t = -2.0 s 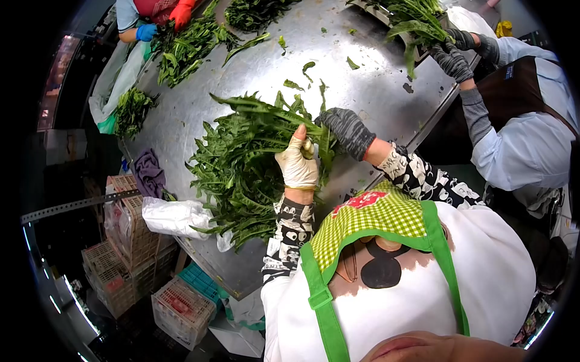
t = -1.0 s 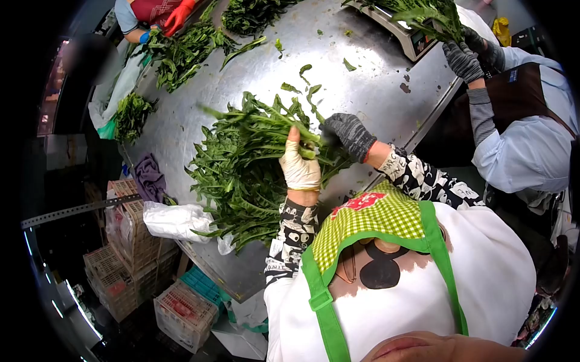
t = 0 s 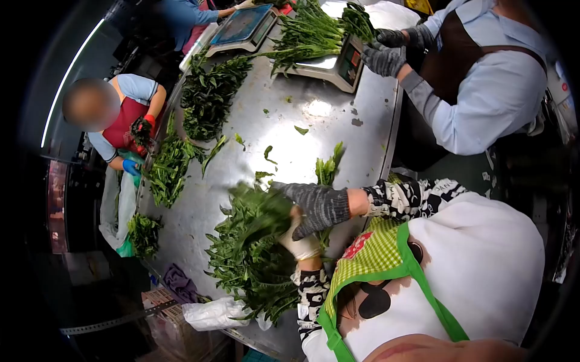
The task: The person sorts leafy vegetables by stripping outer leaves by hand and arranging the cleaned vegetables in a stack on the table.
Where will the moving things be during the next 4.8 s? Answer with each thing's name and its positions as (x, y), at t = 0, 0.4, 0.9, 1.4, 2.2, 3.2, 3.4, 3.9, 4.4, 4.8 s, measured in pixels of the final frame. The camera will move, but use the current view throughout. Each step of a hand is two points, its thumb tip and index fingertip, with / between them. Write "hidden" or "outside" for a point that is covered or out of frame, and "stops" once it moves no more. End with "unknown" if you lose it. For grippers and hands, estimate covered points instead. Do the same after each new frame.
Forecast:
bunch of leafy greens: (261, 215) (268, 161) (298, 118) (306, 127) stops
handful of loose outer leaves: hidden (336, 210) (329, 199) (329, 205) (302, 250) (316, 242) (313, 238) (316, 238) (269, 248) outside
left hand: (291, 209)/(288, 203) (326, 212)/(310, 201) (332, 227)/(324, 217) (335, 227)/(328, 218) (292, 238)/(286, 233) (316, 235)/(309, 227) (301, 229)/(313, 222) (310, 226)/(318, 223) (278, 241)/(275, 235) (209, 358)/(211, 348)
right hand: (295, 235)/(276, 189) (293, 183)/(283, 153) (317, 134)/(318, 105) (331, 190)/(329, 157) (307, 220)/(291, 206) (306, 238)/(300, 232) (313, 222)/(297, 213) (334, 205)/(327, 197) (303, 243)/(284, 235) (300, 253)/(293, 243)

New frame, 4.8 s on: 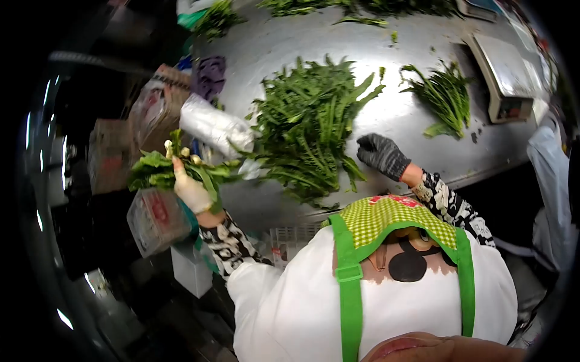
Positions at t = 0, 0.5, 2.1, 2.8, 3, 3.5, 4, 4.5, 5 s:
handful of loose outer leaves: (181, 172) (173, 193) hidden hidden hidden hidden hidden hidden hidden
bunch of leafy greens: hidden hidden (343, 110) (333, 116) (281, 121) (254, 129) (303, 114) (338, 102) (380, 88)
left hand: (174, 156)/(186, 148) (166, 177)/(168, 192) (371, 110)/(372, 115) (373, 122)/(371, 119) (317, 115)/(318, 105) (289, 120)/(295, 116) (335, 119)/(337, 113) (378, 120)/(378, 114) (405, 119)/(404, 115)
right hand: (358, 154)/(359, 141) (319, 183)/(336, 159) (395, 146)/(403, 132) (403, 132)/(398, 134) (398, 165)/(404, 161) (325, 148)/(338, 154) (395, 129)/(398, 122) (396, 123)/(406, 116) (416, 130)/(412, 126)

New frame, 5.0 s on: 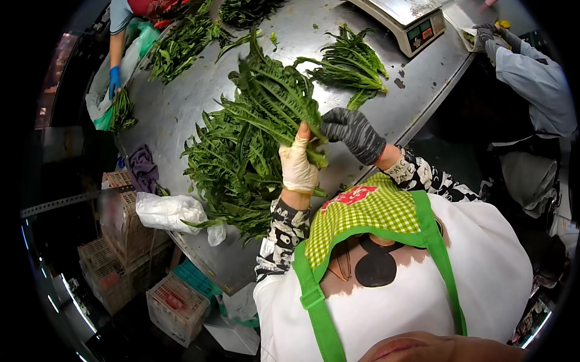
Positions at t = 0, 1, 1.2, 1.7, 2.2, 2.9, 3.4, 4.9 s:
bunch of leafy greens: (272, 107) (266, 122) (268, 124) (261, 129) (321, 78) (348, 63) stops
bunch of leafy greens: hidden hidden hidden hidden hidden (286, 117) (286, 117) (265, 107)
left hand: (303, 126)/(304, 120) (290, 129)/(292, 123) (297, 129)/(300, 125) (293, 128)/(291, 122) (352, 143)/(329, 119) (351, 168)/(342, 169) (305, 148)/(299, 143) (291, 117)/(294, 119)
right hand: (323, 127)/(319, 123) (319, 134)/(320, 135) (324, 132)/(319, 125) (328, 143)/(330, 113) (328, 117)/(339, 79) (359, 106)/(354, 100) (317, 176)/(318, 171) (314, 127)/(316, 119)

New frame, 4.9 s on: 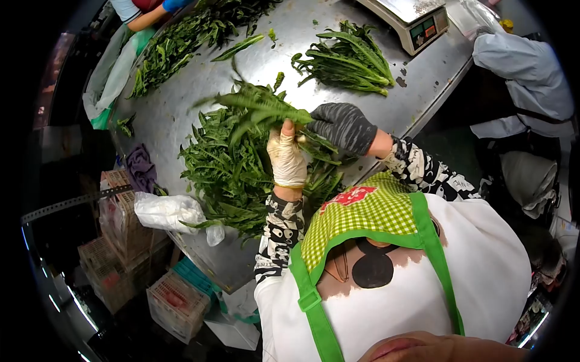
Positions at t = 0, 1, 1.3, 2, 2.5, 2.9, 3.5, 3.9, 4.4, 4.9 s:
bunch of leafy greens: (263, 107) (262, 120) (221, 160) (170, 202) (250, 123) (244, 122) (233, 118) (219, 132) (226, 145) (250, 110)
left hand: (289, 119)/(292, 120) (300, 137)/(294, 135) (262, 152)/(255, 141) (205, 178)/(209, 172) (276, 125)/(278, 130) (252, 131)/(256, 127) (263, 127)/(259, 126) (249, 127)/(247, 129) (243, 137)/(262, 123) (268, 125)/(275, 120)
right hand: (312, 128)/(315, 120) (305, 144)/(299, 135) (310, 109)/(307, 119) (266, 160)/(276, 150) (288, 119)/(289, 116) (305, 99)/(311, 83) (293, 130)/(290, 122) (294, 157)/(299, 133) (298, 127)/(299, 135) (298, 142)/(297, 133)

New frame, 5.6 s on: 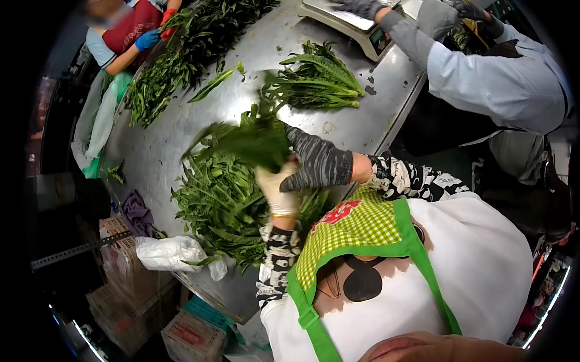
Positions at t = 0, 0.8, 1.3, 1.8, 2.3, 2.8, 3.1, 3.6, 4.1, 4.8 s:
bunch of leafy greens: (249, 140) (326, 69) (331, 63) stops
bunch of leafy greens: hidden hidden (259, 138) (251, 144) (242, 159) (244, 164) (247, 157) (241, 159) (197, 200) (218, 180)
left hand: (288, 156)/(273, 146) (317, 176)/(301, 158) (334, 187)/(327, 178) (263, 158)/(270, 157) (251, 158)/(258, 160) (266, 158)/(268, 160) (272, 154)/(276, 158) (273, 157)/(274, 158) (224, 198)/(220, 191) (242, 187)/(244, 179)
right hand: (282, 177)/(276, 132) (344, 74)/(353, 55) (287, 151)/(284, 137) (282, 157)/(283, 152) (291, 151)/(291, 140) (292, 144)/(290, 142) (284, 164)/(282, 147) (290, 158)/(287, 159) (269, 162)/(276, 167) (255, 182)/(253, 176)

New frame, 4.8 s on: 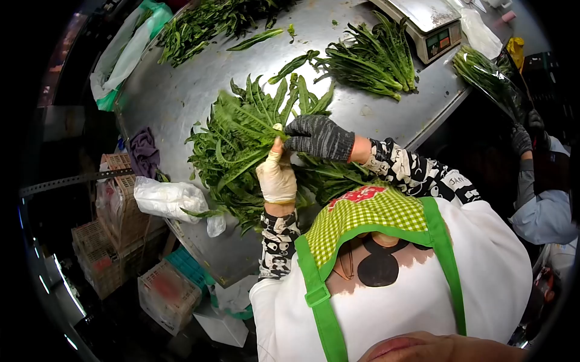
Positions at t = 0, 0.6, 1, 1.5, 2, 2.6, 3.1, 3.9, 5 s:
bunch of leafy greens: (246, 131) (208, 166) (228, 166) (243, 150) (275, 115) (260, 122) (266, 114) (261, 113) (366, 61)
left hand: (273, 143)/(275, 136) (231, 164)/(231, 146) (257, 158)/(258, 152) (271, 136)/(275, 128) (290, 130)/(291, 136) (275, 130)/(278, 130) (279, 131)/(288, 130) (308, 127)/(302, 122) (317, 160)/(315, 151)
right hand: (289, 141)/(286, 135) (288, 130)/(295, 140) (285, 137)/(294, 139) (312, 123)/(310, 122) (307, 141)/(304, 135) (320, 139)/(324, 137) (313, 134)/(315, 125) (322, 149)/(326, 112) (320, 143)/(327, 136)

